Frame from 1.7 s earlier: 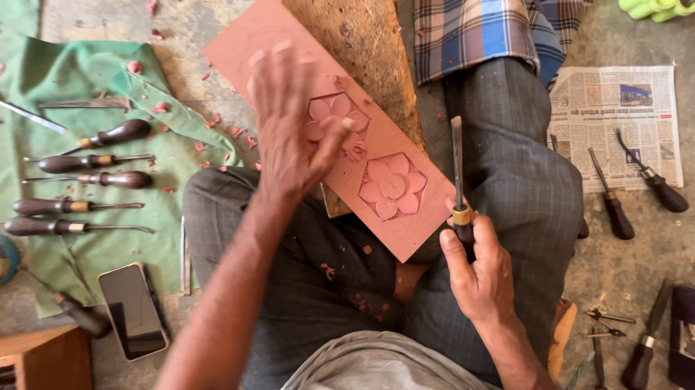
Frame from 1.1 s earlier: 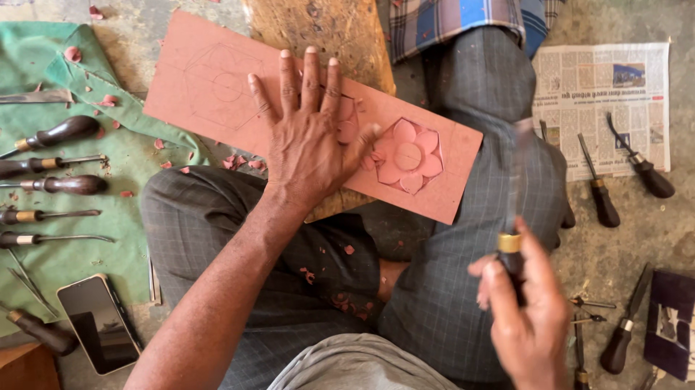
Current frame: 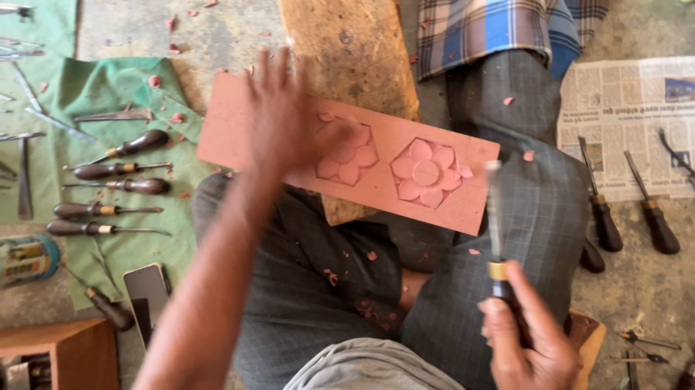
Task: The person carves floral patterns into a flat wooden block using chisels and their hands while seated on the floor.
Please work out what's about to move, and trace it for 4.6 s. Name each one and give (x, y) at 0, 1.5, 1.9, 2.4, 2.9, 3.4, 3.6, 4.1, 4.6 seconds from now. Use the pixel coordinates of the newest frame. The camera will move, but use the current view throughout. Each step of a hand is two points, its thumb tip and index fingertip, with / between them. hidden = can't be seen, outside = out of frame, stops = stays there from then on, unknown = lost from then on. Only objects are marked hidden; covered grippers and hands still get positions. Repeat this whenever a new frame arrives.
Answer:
pink carved wooden block: (347, 153) (268, 172) stops
flat chisel with dark handle and brass ferrule: (497, 261) (410, 254) (406, 248) (410, 215) (415, 259) (406, 245) (404, 229) (414, 234) (420, 252)
left hand: (354, 118)/(308, 52) (377, 204)/(303, 110) (376, 197)/(306, 114) (374, 205)/(305, 113) (374, 204)/(304, 114) (374, 198)/(306, 118) (375, 190)/(301, 116) (375, 201)/(304, 113) (374, 203)/(303, 111)
right hand: (493, 306)/(514, 268) (422, 289)/(419, 257) (419, 281)/(416, 249) (424, 250)/(420, 216) (426, 294)/(424, 266) (419, 275)/(416, 247) (416, 256)/(414, 229) (430, 266)/(424, 234) (437, 286)/(429, 254)

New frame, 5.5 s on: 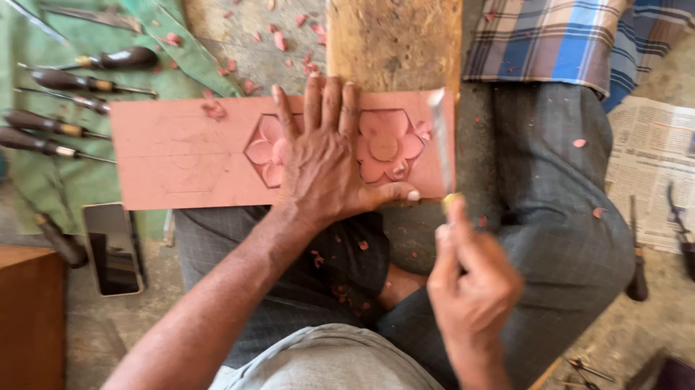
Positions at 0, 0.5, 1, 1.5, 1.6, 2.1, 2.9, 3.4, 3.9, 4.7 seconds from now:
flat chisel with dark handle and brass ferrule: (451, 191) (438, 263) (442, 265) (421, 248) (431, 224) (439, 267) (450, 265) (421, 258) (440, 202) (444, 253)
left hand: (413, 200)/(341, 85) (415, 215)/(342, 79) (413, 212)/(343, 83) (417, 189)/(341, 80) (417, 191)/(342, 80) (415, 215)/(343, 80) (416, 215)/(346, 84) (417, 199)/(346, 81) (422, 175)/(337, 66) (420, 207)/(334, 80)
right hand: (447, 228)/(459, 198) (453, 306)/(453, 273) (457, 306)/(456, 270) (422, 281)/(431, 250) (429, 260)/(441, 230) (449, 310)/(455, 278) (468, 305)/(467, 271) (424, 296)/(432, 266) (436, 236)/(451, 206) (459, 295)/(460, 260)

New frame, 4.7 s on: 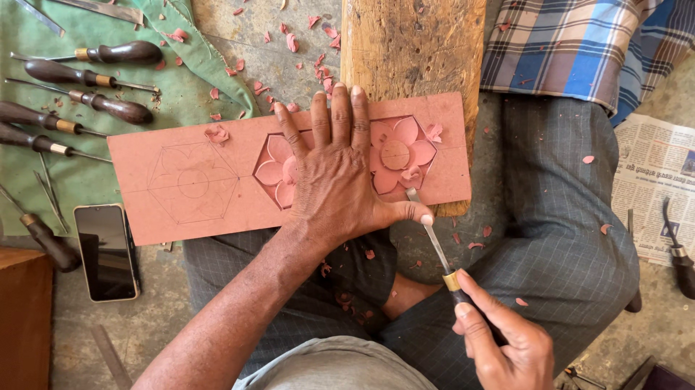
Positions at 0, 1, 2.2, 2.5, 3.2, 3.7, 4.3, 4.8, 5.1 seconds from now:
pink carved wooden block: (293, 168) (294, 170) (292, 167) (292, 168) (309, 164) (291, 163) stops
flat chisel with dark handle and brass ferrule: (448, 270) (426, 260) (447, 262) (433, 251) (478, 261) (444, 265) (443, 259) (466, 253) (443, 260)
left hand: (430, 224)/(348, 91) (428, 201)/(347, 93) (430, 213)/(355, 104) (429, 197)/(352, 97) (424, 182)/(355, 90) (426, 225)/(349, 87) (427, 208)/(357, 95) (426, 223)/(348, 85) (429, 214)/(351, 88)
right hand: (463, 313)/(464, 278) (426, 295)/(436, 264) (457, 301)/(456, 264) (437, 287)/(445, 254) (477, 313)/(489, 268) (455, 306)/(458, 270) (450, 298)/(452, 260) (474, 298)/(489, 261) (452, 303)/(453, 266)

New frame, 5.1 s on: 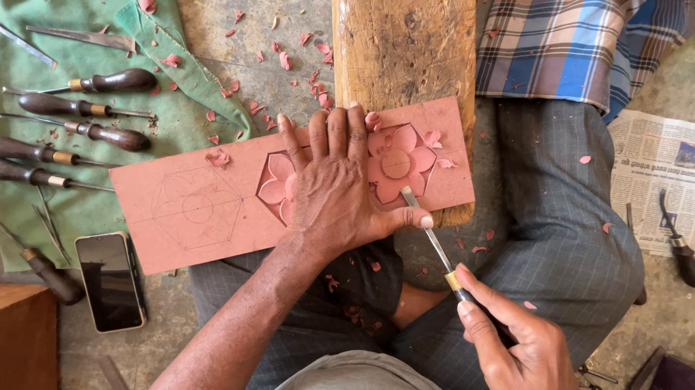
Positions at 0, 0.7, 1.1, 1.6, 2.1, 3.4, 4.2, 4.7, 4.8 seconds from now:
pink carved wooden block: (296, 184) (295, 185) (284, 186) (287, 187) (290, 186) (282, 188) stops
flat chisel with dark handle and brass ferrule: (450, 270) (455, 270) (446, 278) (446, 277) (466, 198) (451, 266) (455, 263) (460, 254) (460, 250)
left hand: (435, 227)/(349, 109) (428, 234)/(347, 112) (433, 229)/(348, 108) (432, 225)/(351, 115) (429, 230)/(350, 116) (426, 220)/(347, 119) (427, 230)/(340, 110) (426, 209)/(340, 110) (425, 205)/(340, 111)
right hand: (462, 312)/(460, 274) (467, 307)/(466, 271) (455, 319)/(457, 283) (453, 313)/(455, 278) (474, 236)/(484, 203) (461, 296)/(464, 264) (465, 296)/(466, 260) (469, 285)/(470, 252) (469, 278)/(468, 247)

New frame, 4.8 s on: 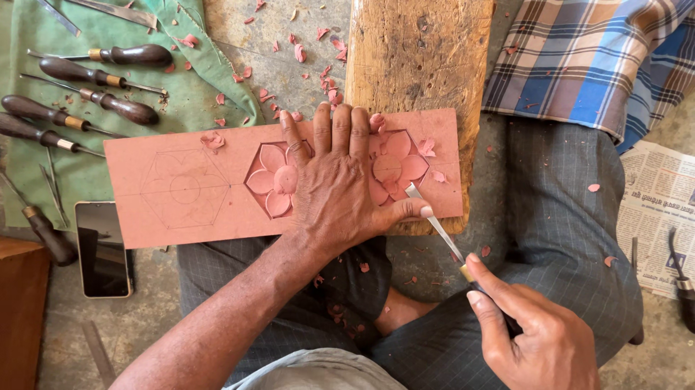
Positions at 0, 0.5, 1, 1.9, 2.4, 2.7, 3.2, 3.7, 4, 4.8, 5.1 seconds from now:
flat chisel with dark handle and brass ferrule: (463, 262) (528, 241) (456, 277) (454, 270) (459, 261) (461, 250) (463, 261) (467, 236) (504, 238) (447, 264) (477, 268)
left hand: (431, 213)/(355, 111) (421, 183)/(351, 96) (433, 226)/(355, 103) (431, 230)/(354, 100) (431, 213)/(353, 107) (430, 215)/(352, 104) (432, 217)/(353, 101) (428, 207)/(354, 102) (390, 159)/(349, 101) (431, 216)/(355, 104) (428, 242)/(352, 106)
right hand: (470, 292)/(472, 260) (544, 293)/(553, 245) (468, 314)/(469, 279) (463, 307)/(463, 269) (470, 294)/(468, 256) (473, 279)/(468, 245) (469, 294)/(470, 260) (480, 268)/(470, 233) (516, 296)/(526, 249) (455, 297)/(455, 261) (476, 311)/(481, 269)

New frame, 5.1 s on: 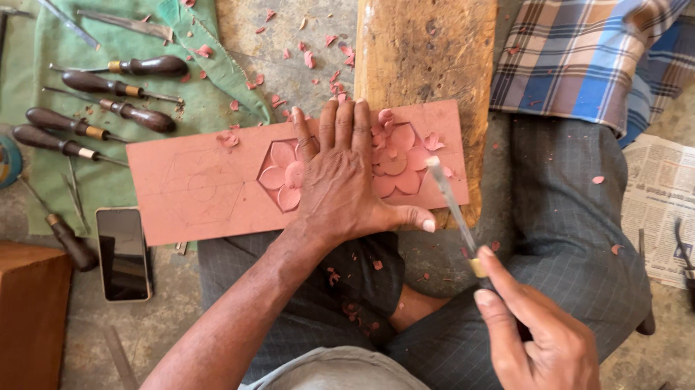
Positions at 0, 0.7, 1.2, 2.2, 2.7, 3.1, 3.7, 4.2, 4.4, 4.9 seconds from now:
flat chisel with dark handle and brass ferrule: (475, 255) (446, 250) (446, 270) (442, 272) (430, 258) (442, 272) (457, 248) (456, 258) (455, 247) (463, 248)
left hand: (428, 233)/(353, 106) (427, 202)/(353, 105) (427, 228)/(350, 106) (427, 231)/(351, 105) (427, 211)/(353, 106) (426, 228)/(351, 103) (428, 226)/(353, 105) (429, 213)/(353, 107) (430, 205)/(354, 106) (431, 221)/(351, 102)
right hand: (475, 296)/(479, 255) (454, 280)/(453, 243) (456, 305)/(455, 268) (451, 308)/(452, 268) (432, 286)/(441, 253) (452, 306)/(452, 267) (470, 287)/(471, 246) (465, 289)/(464, 252) (465, 278)/(462, 243) (477, 280)/(474, 241)

